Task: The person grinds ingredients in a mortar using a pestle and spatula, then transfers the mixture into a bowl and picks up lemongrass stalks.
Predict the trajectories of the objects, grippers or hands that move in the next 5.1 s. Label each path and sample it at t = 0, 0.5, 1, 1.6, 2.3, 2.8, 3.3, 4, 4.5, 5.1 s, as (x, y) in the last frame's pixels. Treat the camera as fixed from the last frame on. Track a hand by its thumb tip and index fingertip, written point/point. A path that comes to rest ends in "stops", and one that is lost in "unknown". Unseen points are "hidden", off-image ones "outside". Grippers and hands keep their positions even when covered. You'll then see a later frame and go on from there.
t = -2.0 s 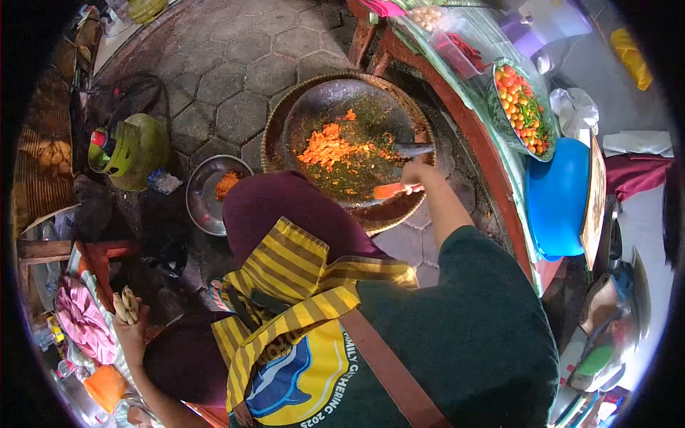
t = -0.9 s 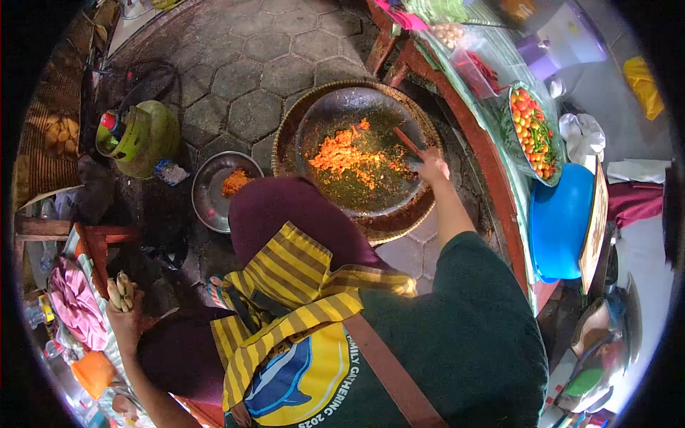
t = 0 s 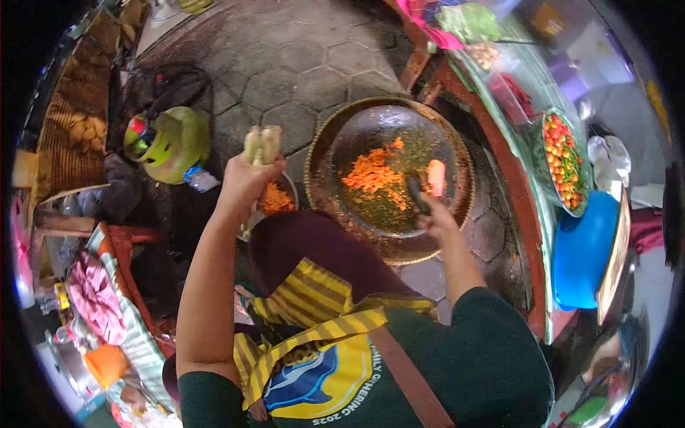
orange plastic spatula: (436, 180) (402, 161) (392, 154) (388, 150) (390, 152) (399, 156) (384, 155) (409, 148) (390, 165) (381, 165)
dark stone pestle: (417, 196) (391, 166) (395, 175) (399, 171) (404, 178) (405, 186) (408, 183) (400, 158) (396, 149) (399, 143)
bunch of lemongrass stalks: (260, 160) (349, 185) (345, 180) (340, 176) (344, 176) (346, 178) (343, 174) (336, 172) (338, 170) (341, 169)
left hand: (282, 161)/(276, 158) (376, 173)/(363, 184) (372, 172)/(358, 178) (367, 174)/(352, 174) (370, 185)/(351, 183) (370, 187)/(351, 180) (369, 183)/(355, 175) (360, 155)/(352, 158) (357, 146)/(354, 151) (355, 141)/(355, 144)
right hand: (422, 194)/(422, 201) (377, 181)/(370, 183) (392, 180)/(386, 184) (409, 187)/(409, 177) (421, 175)/(416, 166) (419, 162)/(416, 157) (408, 162)/(410, 158) (408, 180)/(409, 171) (388, 195)/(387, 188) (380, 195)/(375, 191)

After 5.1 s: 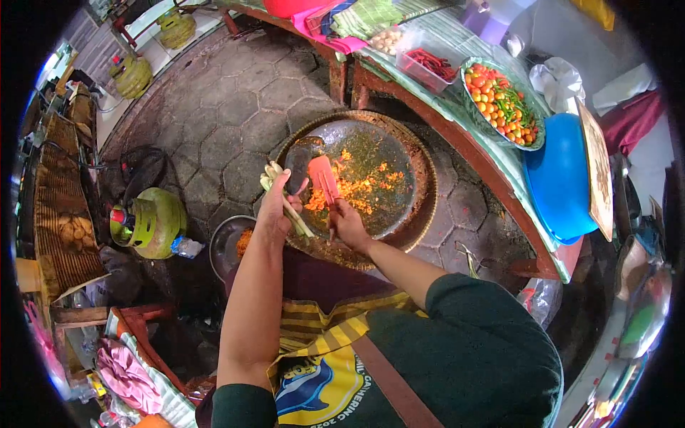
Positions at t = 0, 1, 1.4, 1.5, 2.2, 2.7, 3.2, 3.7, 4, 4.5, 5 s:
orange plastic spatula: (325, 182) (395, 155) (376, 189) (406, 164) (391, 198) (389, 205) (376, 198) (367, 187) (408, 164) (385, 147) (346, 163)
dark stone pestle: (300, 162) (299, 165) (264, 164) (264, 166) (266, 169) (265, 168) (257, 172) (258, 174) (248, 180) stops
bunch of lemongrass stalks: (285, 199) (278, 205) (259, 220) (259, 220) (259, 218) (260, 217) (254, 219) (254, 220) (248, 225) stops
left hand: (286, 171)/(290, 174) (283, 180)/(286, 180) (250, 193)/(259, 189) (249, 191)/(257, 189) (253, 188)/(259, 188) (253, 186)/(260, 187) (248, 189)/(253, 191) (247, 190)/(253, 193) (241, 194)/(247, 196) stops
right hand: (333, 208)/(330, 206) (406, 167)/(407, 165) (393, 197)/(394, 198) (409, 179)/(411, 180) (403, 192)/(409, 191) (394, 205)/(404, 203) (390, 187)/(396, 186) (384, 183)/(392, 177) (411, 163)/(416, 159) (389, 145)/(400, 143) (356, 159)/(357, 155)

